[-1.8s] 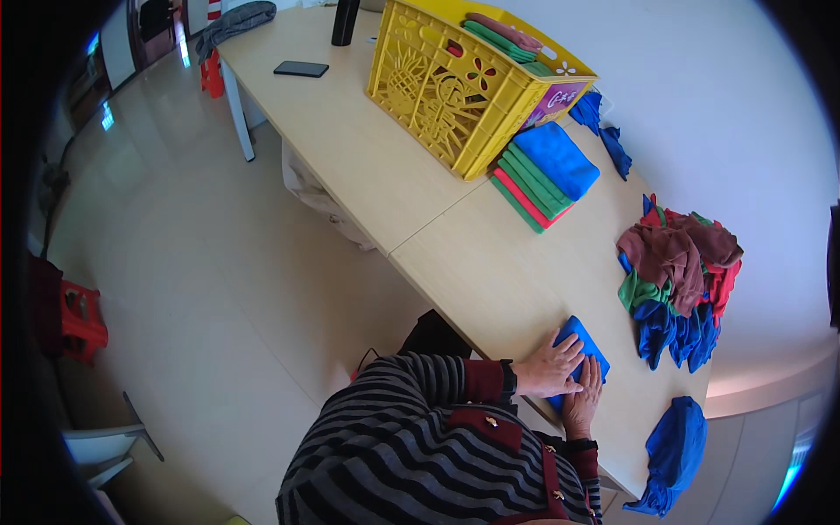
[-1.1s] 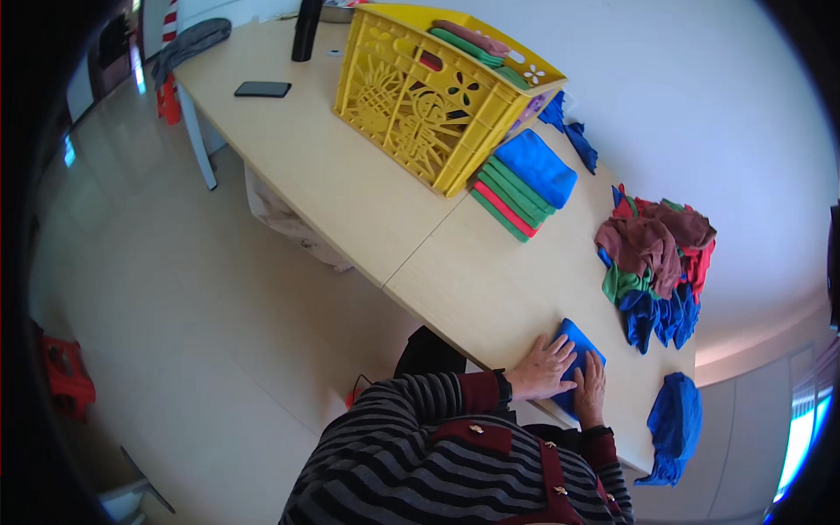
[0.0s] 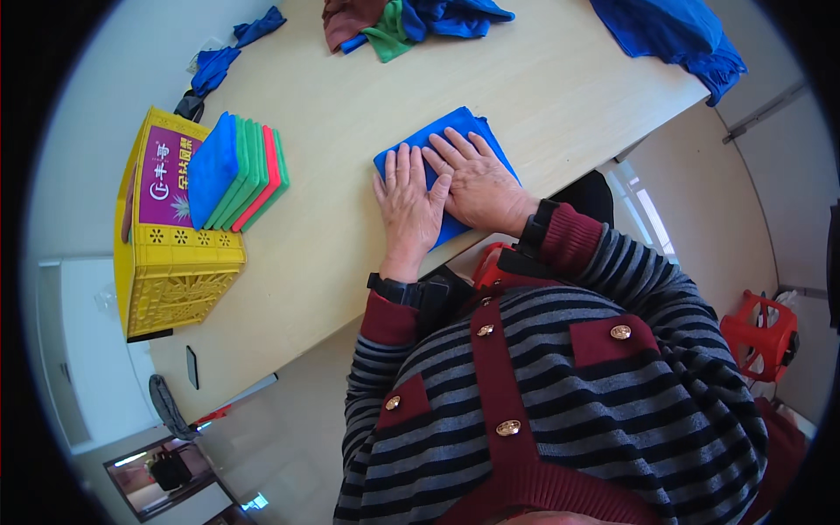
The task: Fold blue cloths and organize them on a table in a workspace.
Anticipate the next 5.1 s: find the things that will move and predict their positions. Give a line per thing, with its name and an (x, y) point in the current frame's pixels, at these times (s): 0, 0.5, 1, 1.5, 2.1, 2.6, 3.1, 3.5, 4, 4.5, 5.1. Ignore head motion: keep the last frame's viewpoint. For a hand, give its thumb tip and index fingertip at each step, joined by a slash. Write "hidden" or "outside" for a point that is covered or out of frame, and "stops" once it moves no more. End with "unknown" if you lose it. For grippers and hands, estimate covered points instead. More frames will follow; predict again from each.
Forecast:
right hand: (435, 187)/(429, 146) (446, 174)/(446, 131) (434, 186)/(431, 146) (440, 182)/(435, 141) (435, 185)/(430, 145) (431, 178)/(427, 139) (442, 180)/(435, 149) (455, 175)/(453, 153) (432, 175)/(429, 130) stops

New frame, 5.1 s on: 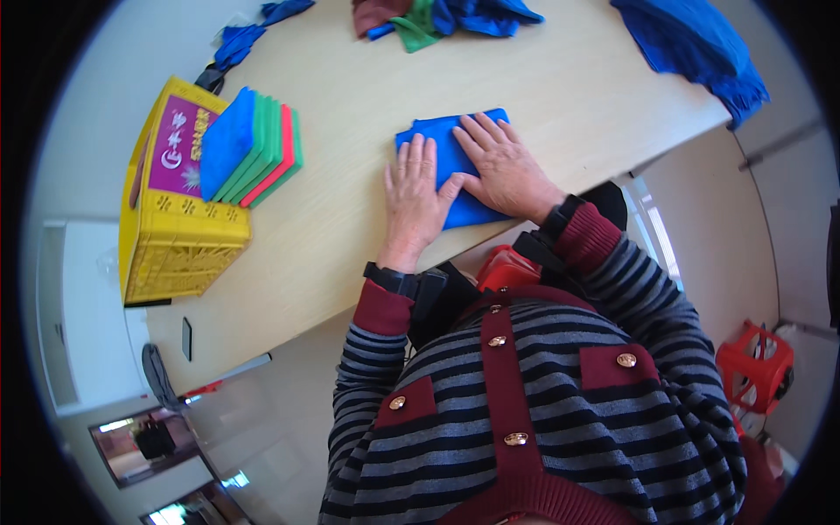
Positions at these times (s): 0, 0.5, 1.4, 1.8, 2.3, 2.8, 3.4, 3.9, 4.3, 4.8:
blue cloth: (455, 168) (455, 168) (455, 168) (447, 157) (446, 160) (440, 169) (432, 170) (427, 165) stops
left hand: (466, 178)/(429, 140) (480, 162)/(439, 132) (463, 205)/(431, 164) (451, 208)/(426, 169) (422, 210)/(418, 176) (427, 197)/(404, 169) (427, 199)/(402, 171) (415, 186)/(395, 155) (445, 188)/(415, 161) (446, 180)/(414, 156)
right hand: (460, 174)/(463, 126) (465, 170)/(451, 132) (444, 194)/(439, 156) (443, 189)/(438, 152) (442, 204)/(435, 165) (404, 195)/(399, 159) (433, 151)/(433, 118) (440, 158)/(438, 121) (424, 171)/(413, 139) (443, 138)/(430, 111)

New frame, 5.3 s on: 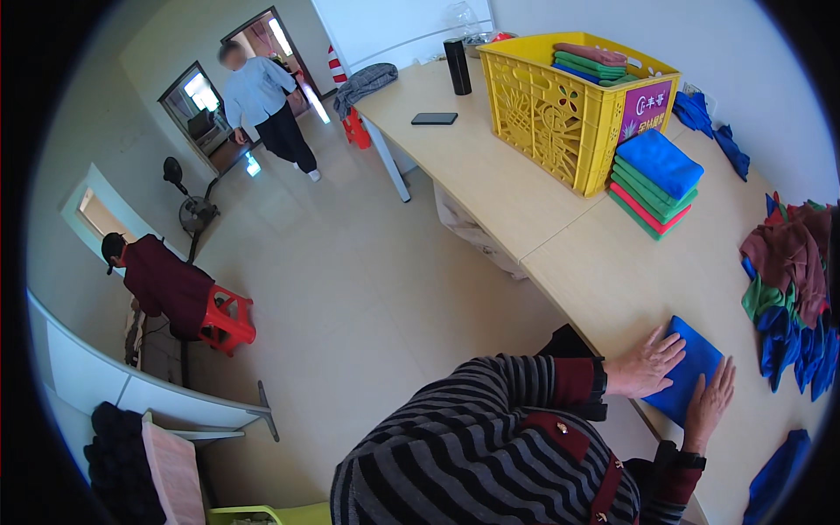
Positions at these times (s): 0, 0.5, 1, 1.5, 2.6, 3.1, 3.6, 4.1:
left hand: (668, 386)/(683, 353) (667, 386)/(681, 354) (659, 379)/(677, 349) (648, 397)/(670, 376) (655, 375)/(675, 360) (655, 373)/(673, 349) (672, 344)/(685, 325) (643, 348)/(655, 324)
right hand: (703, 377)/(722, 358) (680, 370)/(698, 349) (693, 374)/(713, 357) (679, 370)/(703, 350) (685, 363)/(708, 348) (687, 357)/(706, 343) (699, 404)/(720, 395) (691, 387)/(704, 379)

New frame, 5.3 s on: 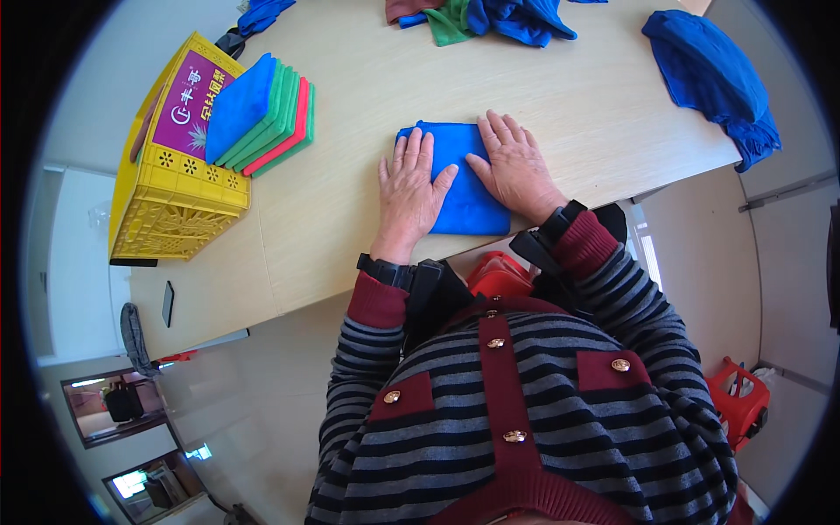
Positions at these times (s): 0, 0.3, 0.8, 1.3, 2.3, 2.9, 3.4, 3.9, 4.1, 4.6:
blue cloth: (454, 177) (454, 177) (454, 177) (454, 177) (203, 92) (227, 110) stops
blue cloth: (520, 18) (520, 18) (520, 18) (520, 18) (520, 18) (520, 18) (519, 11) (515, 8) outside (513, 129)
left hand: (455, 169)/(424, 134) (440, 168)/(406, 138) (452, 180)/(419, 145) (409, 266)/(398, 250) (171, 113)/(179, 103) (195, 147)/(209, 145) (380, 237)/(383, 241) (388, 240)/(387, 240) (386, 235)/(385, 237) (455, 148)/(438, 127)
right hand: (469, 158)/(484, 117) (482, 151)/(493, 109) (452, 168)/(449, 127) (449, 151)/(451, 117) (494, 191)/(486, 163) (482, 193)/(477, 165) (566, 41)/(568, 35) outside outside outside

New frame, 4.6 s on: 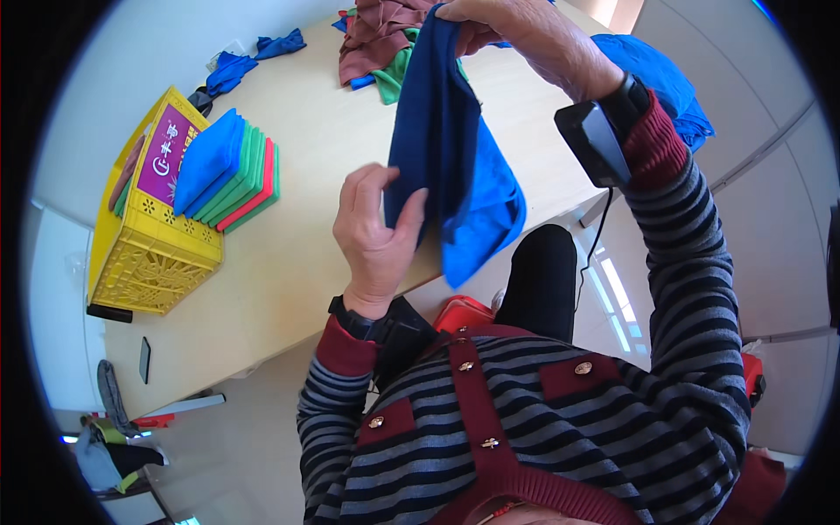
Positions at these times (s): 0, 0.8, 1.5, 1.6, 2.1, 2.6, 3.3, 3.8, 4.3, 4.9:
blue cloth: (450, 157) (377, 170) (430, 193) (441, 191) (425, 195) (402, 149) (384, 209) (374, 228) (352, 238) (374, 246)
left hand: (406, 181)/(392, 164) (270, 151)/(264, 151) (361, 155)/(349, 149) (369, 153)/(359, 152) (321, 156)/(321, 157) (183, 149)/(184, 145) (140, 205)/(145, 197) (187, 197)/(191, 196) (335, 162)/(334, 161) (365, 197)/(356, 193)
right hand: (439, 5)/(435, 25) (477, 32)/(473, 54) (492, 99)/(487, 108) (496, 111)/(492, 121) (513, 219)/(514, 215) (600, 91)/(596, 91) (603, 48)/(590, 49) (495, 85)/(499, 94) (348, 168)/(354, 173) (368, 188)/(369, 195)

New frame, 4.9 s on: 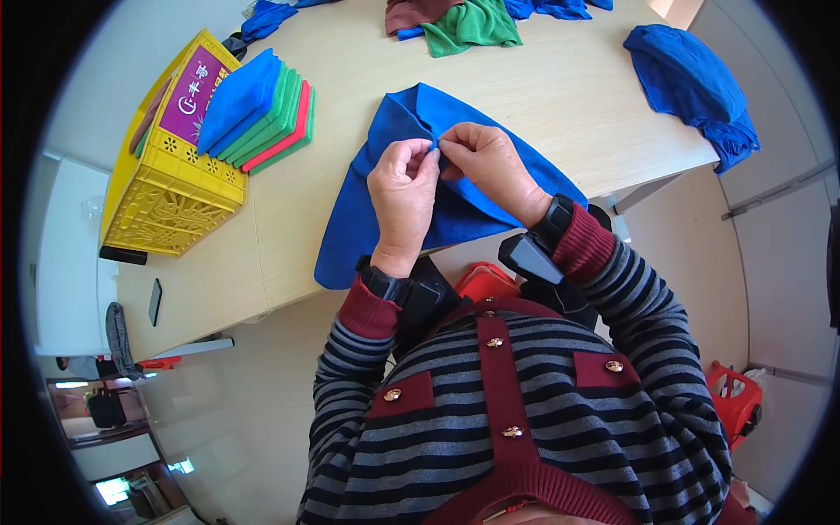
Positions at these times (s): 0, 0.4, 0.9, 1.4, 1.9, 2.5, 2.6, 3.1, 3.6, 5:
blue cloth: (444, 190) (394, 178) (452, 178) (457, 180) (464, 158) (440, 94) (437, 90) (478, 71) (491, 40) (398, 177)
left hand: (435, 151)/(429, 147) (446, 151)/(449, 148) (423, 102)/(421, 103) (414, 92)/(414, 90) (355, 65)/(359, 65) (266, 46)/(272, 46) (250, 40)/(259, 31) outside outside (346, 272)/(336, 254)
right hand: (439, 145)/(436, 150) (461, 146)/(457, 149) (491, 155)/(486, 155) (512, 167)/(508, 169) (607, 111)/(597, 101) (594, 19)/(586, 6) (608, 18)/(597, 5) (629, 4)/(621, 2) (634, 22)/(622, 21) (523, 187)/(513, 171)

